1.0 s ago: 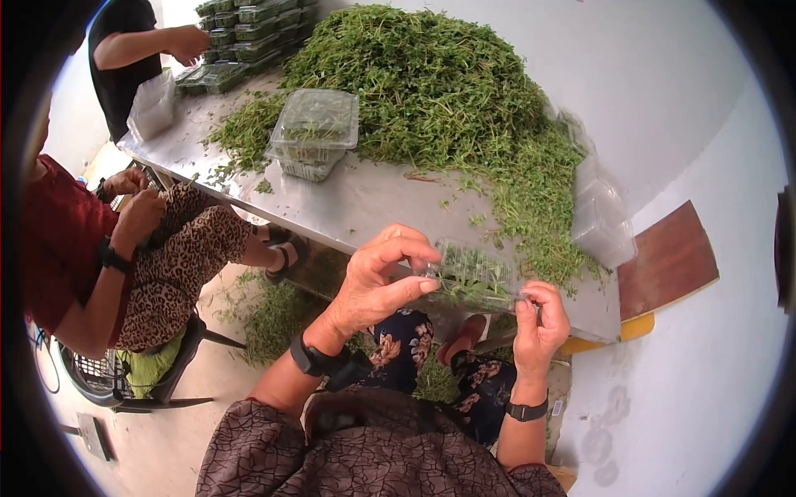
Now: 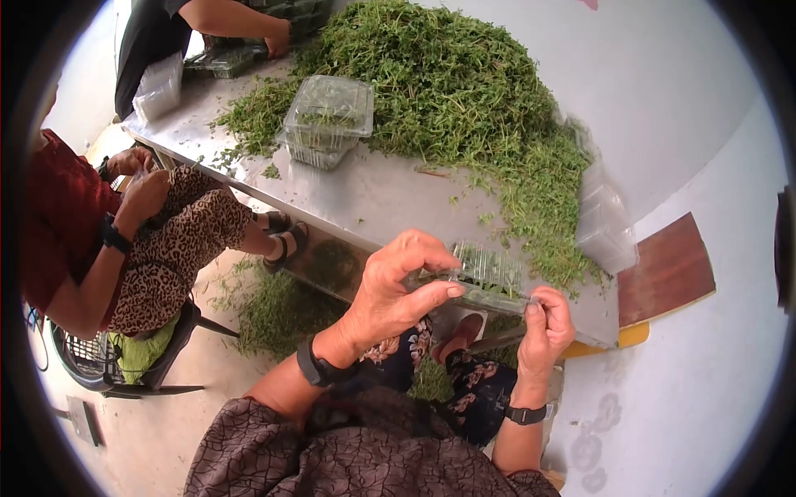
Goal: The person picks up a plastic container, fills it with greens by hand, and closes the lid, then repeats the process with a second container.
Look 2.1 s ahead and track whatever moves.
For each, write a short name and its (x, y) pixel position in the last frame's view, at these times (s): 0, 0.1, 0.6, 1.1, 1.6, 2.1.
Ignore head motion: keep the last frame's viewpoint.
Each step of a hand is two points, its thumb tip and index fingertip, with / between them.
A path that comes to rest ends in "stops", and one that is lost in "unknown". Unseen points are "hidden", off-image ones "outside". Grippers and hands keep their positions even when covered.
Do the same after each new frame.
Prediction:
left hand: (455, 291)/(453, 269) (454, 287)/(453, 264) (441, 263)/(443, 247) (436, 256)/(435, 248) (437, 253)/(436, 242) (431, 261)/(429, 246)
right hand: (530, 302)/(533, 297) (531, 301)/(534, 296) (524, 293)/(530, 287) (521, 292)/(529, 287) (524, 286)/(529, 281) (522, 286)/(530, 276)

